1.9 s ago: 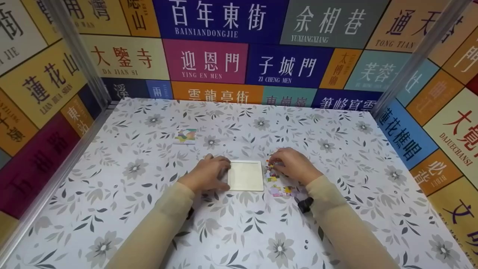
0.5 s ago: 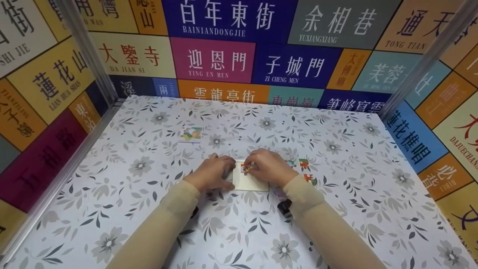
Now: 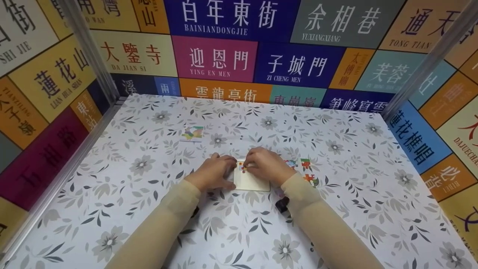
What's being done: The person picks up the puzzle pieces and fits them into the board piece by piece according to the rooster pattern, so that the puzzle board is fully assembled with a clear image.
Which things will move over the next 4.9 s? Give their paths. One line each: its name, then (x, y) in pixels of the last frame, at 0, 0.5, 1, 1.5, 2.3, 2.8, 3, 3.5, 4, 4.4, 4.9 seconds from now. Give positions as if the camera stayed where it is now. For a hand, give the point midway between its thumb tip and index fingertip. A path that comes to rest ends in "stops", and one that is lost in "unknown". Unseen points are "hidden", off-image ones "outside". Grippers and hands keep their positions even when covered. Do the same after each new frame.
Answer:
blue and pink puzzle piece: (293, 162) (293, 162) (293, 162) (293, 162) (293, 162) (296, 163) (295, 163) (293, 163) (285, 162) (272, 163) (258, 165)
right hand: (250, 164) (249, 163) (257, 161) (272, 161) (291, 159) (298, 161) (297, 162) (297, 162) (292, 162) (281, 163) (269, 165)

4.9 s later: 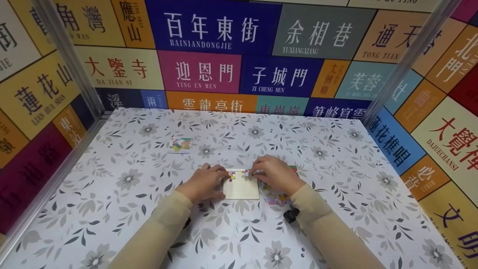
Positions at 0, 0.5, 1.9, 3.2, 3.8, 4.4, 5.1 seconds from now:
right hand: (256, 173) (248, 174) (246, 174) (264, 171) (285, 167) (296, 167) (298, 168)

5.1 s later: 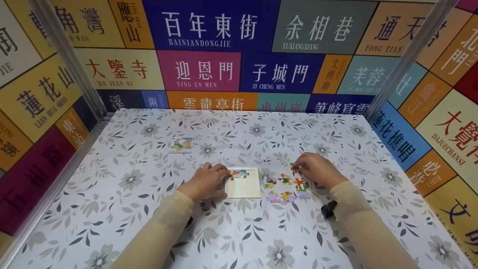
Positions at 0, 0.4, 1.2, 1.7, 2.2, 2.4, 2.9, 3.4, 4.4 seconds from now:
green and orange corner puzzle piece: (295, 167) (292, 167) (274, 170) (263, 171) (255, 174) (252, 174) stops
right hand: (300, 165) (298, 166) (279, 168) (270, 169) (261, 171) (259, 172) (257, 173) (256, 174) (261, 174)

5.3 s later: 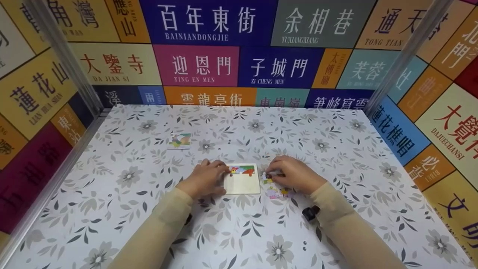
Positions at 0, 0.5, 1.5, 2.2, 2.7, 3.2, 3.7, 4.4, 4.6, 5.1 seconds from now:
yellow-green and purple puzzle piece: (268, 180) (269, 179) (268, 180) (266, 179) (261, 178) (249, 179) (239, 180) (232, 178) stops
right hand: (273, 172) (272, 176) (272, 176) (272, 177) (267, 176) (255, 175) (247, 177) (239, 176) stops

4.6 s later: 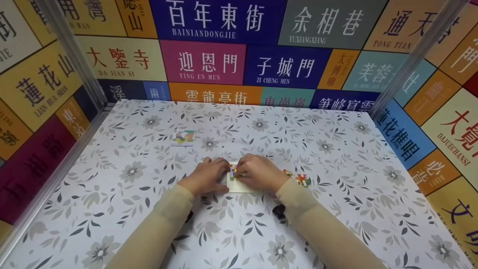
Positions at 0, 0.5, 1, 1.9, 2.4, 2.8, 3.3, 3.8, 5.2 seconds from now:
right hand: (241, 175) (241, 175) (241, 175) (240, 175) (241, 174) (246, 172) (255, 172) (268, 170) (291, 173)

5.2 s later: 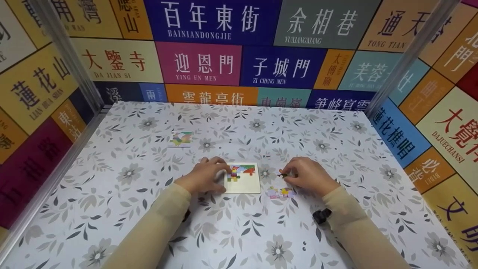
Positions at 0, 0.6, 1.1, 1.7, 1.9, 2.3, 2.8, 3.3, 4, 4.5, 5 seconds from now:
dark multicolored puzzle piece: (285, 174) (276, 174) (268, 174) (251, 176) (247, 176) (245, 176) (245, 176) (248, 176) (255, 175) (263, 173) (266, 172)
right hand: (288, 173) (282, 173) (274, 173) (259, 173) (254, 173) (251, 175) (252, 175) (255, 174) (262, 173) (269, 170) (273, 170)

